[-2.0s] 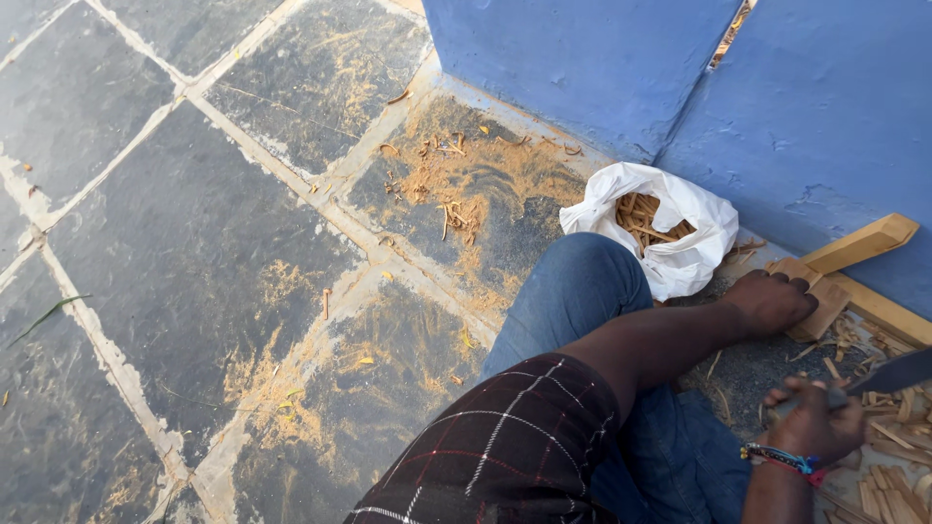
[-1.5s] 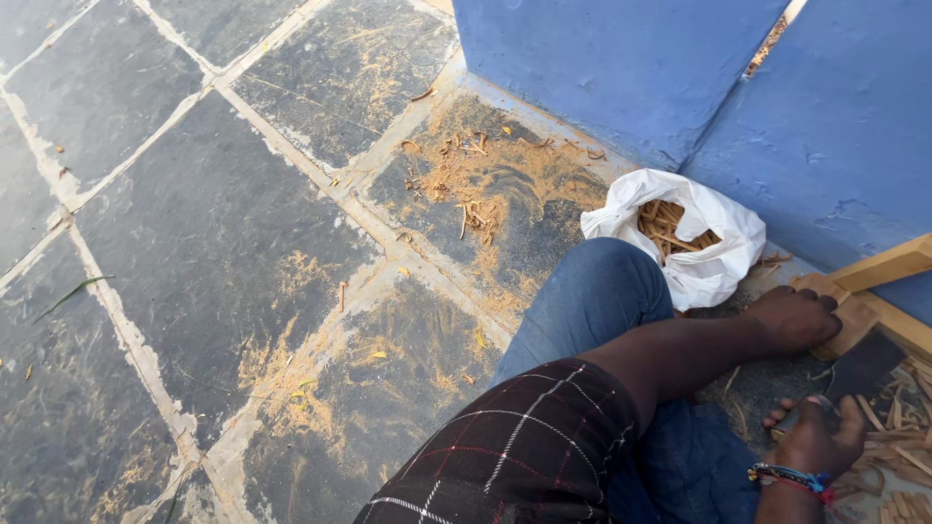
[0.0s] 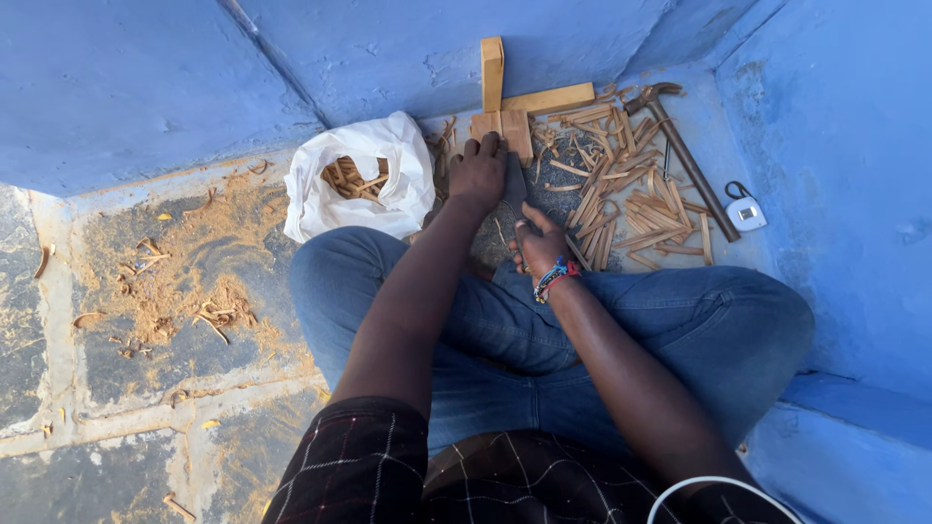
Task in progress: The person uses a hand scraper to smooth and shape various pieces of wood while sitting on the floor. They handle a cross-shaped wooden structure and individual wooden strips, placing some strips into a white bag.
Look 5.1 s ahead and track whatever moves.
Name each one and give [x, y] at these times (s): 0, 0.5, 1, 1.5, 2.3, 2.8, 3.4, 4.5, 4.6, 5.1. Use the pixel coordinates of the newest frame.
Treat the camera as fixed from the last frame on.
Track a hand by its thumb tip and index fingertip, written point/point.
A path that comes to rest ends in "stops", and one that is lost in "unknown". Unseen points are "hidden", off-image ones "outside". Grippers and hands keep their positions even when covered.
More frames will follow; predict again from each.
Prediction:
dark metal hand scraper: [517, 201] [515, 185] [512, 159] [584, 155] [579, 164] [553, 161] [545, 152] [524, 192] [520, 197] [507, 176]
short thin wooden strip: [498, 122] [497, 121] [500, 123] [507, 130] [520, 142] [518, 139] hidden [494, 121] [495, 121] [489, 115]
left hand: [500, 161]/[502, 141] [501, 158]/[503, 138] [507, 169]/[512, 143] [485, 144]/[495, 125] [505, 140]/[515, 135] [513, 122]/[518, 113] [464, 124]/[467, 119] [490, 157]/[496, 134] [487, 155]/[497, 133] [482, 151]/[490, 123]
right hand: [517, 222]/[522, 203] [515, 208]/[518, 190] [515, 182]/[515, 166] [572, 179]/[572, 169] [568, 182]/[570, 172] [544, 185]/[550, 171] [538, 181]/[545, 167] [529, 217]/[529, 204] [527, 222]/[526, 209] [511, 194]/[510, 185]

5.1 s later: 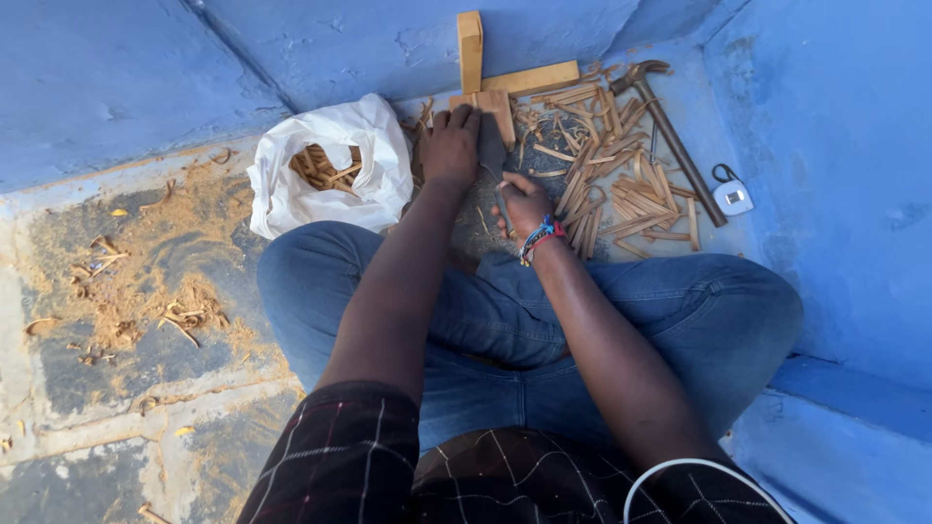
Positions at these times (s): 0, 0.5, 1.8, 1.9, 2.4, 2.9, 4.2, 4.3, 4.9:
dark metal hand scraper: [495, 164] [490, 141] [592, 126] [593, 121] [619, 126] hidden [751, 138] [739, 131] [678, 120]
short thin wooden strip: [475, 102] hidden [525, 152] [532, 161] [356, 148] hidden hidden hidden hidden
left hand: [468, 139]/[476, 110] [472, 139]/[471, 100] [526, 145]/[537, 142] [529, 152]/[540, 150] [338, 139]/[356, 130] [404, 144]/[404, 114] [637, 217]/[648, 210] [631, 218]/[642, 210] [594, 192]/[590, 190]
right hand: [500, 183]/[498, 173] [489, 162]/[488, 152] [585, 152]/[579, 149] [585, 151]/[579, 147] [608, 151]/[608, 155] [624, 162]/[622, 168] [733, 150]/[734, 147] [722, 149]/[725, 142] [659, 152]/[662, 142]

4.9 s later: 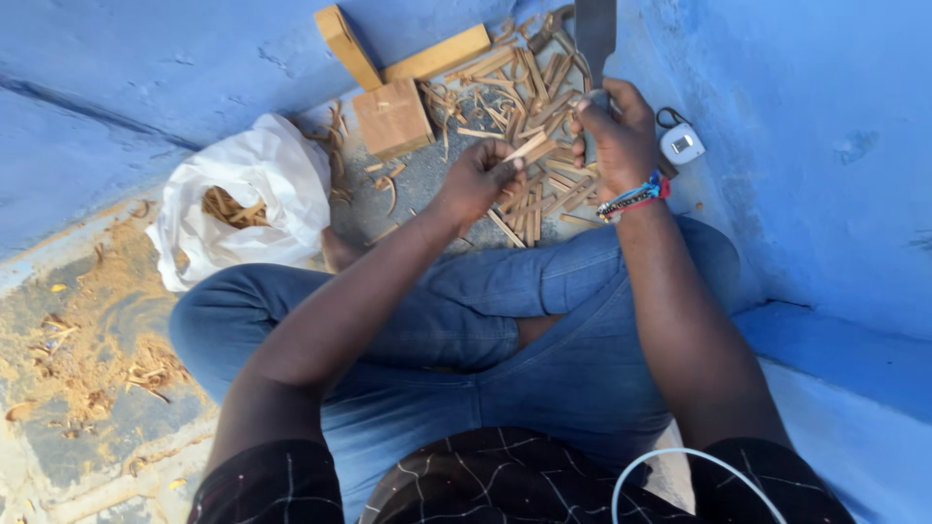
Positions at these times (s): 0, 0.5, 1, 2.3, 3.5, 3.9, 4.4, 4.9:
dark metal hand scraper: [596, 58] [576, 59] [568, 79] [454, 130] [437, 171] [401, 167] [400, 153] [387, 125]
flat wooden strip: [526, 148] [538, 133] [512, 127] [395, 111] hidden [407, 102] stops
left hand: [522, 164]/[519, 162] [514, 153]/[523, 157] [492, 140]/[484, 102] [388, 115]/[373, 118] [405, 151]/[404, 128] [461, 184]/[463, 183] [457, 161]/[457, 169] [450, 137]/[449, 147]
right hand: [580, 103]/[584, 90] [558, 119]/[575, 93] [552, 126]/[561, 112] [448, 163]/[454, 154] [439, 205]/[445, 176] [436, 232]/[436, 233] [432, 220]/[433, 223] [421, 197]/[420, 198]

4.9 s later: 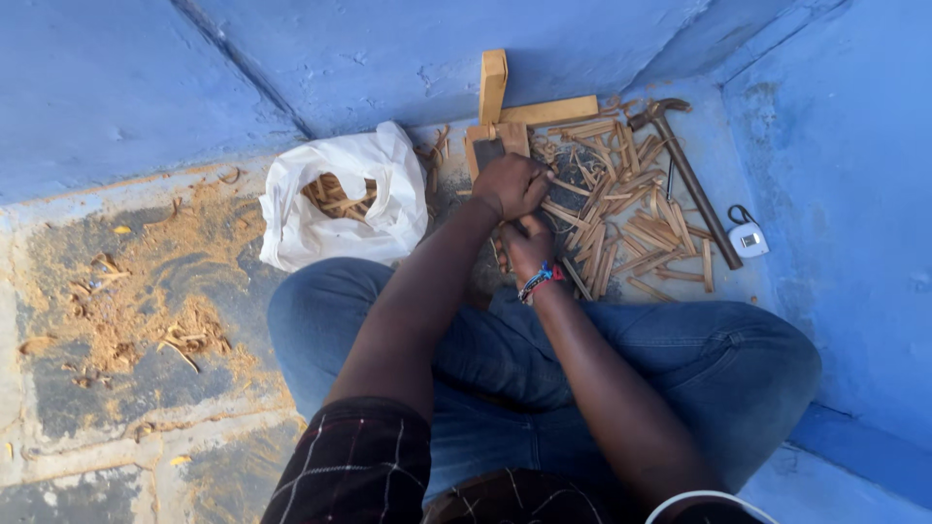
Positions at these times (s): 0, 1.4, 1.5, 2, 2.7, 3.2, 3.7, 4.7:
dark metal hand scraper: [492, 157] [516, 208] [512, 213] [507, 211] [497, 184] [505, 179] [503, 170] [540, 186]
left hand: [552, 181]/[542, 189] [515, 211]/[521, 229] [512, 212]/[521, 233] [505, 209]/[512, 230] [499, 187]/[501, 211] [505, 171]/[506, 195] [504, 163]/[506, 188] [487, 178]/[493, 170]
right hand: [503, 227]/[502, 228] [528, 253]/[521, 232] [525, 257]/[520, 236] [518, 248]/[510, 233] [508, 219]/[500, 208] [515, 210]/[510, 196] [515, 189]/[513, 175] [531, 211]/[543, 194]

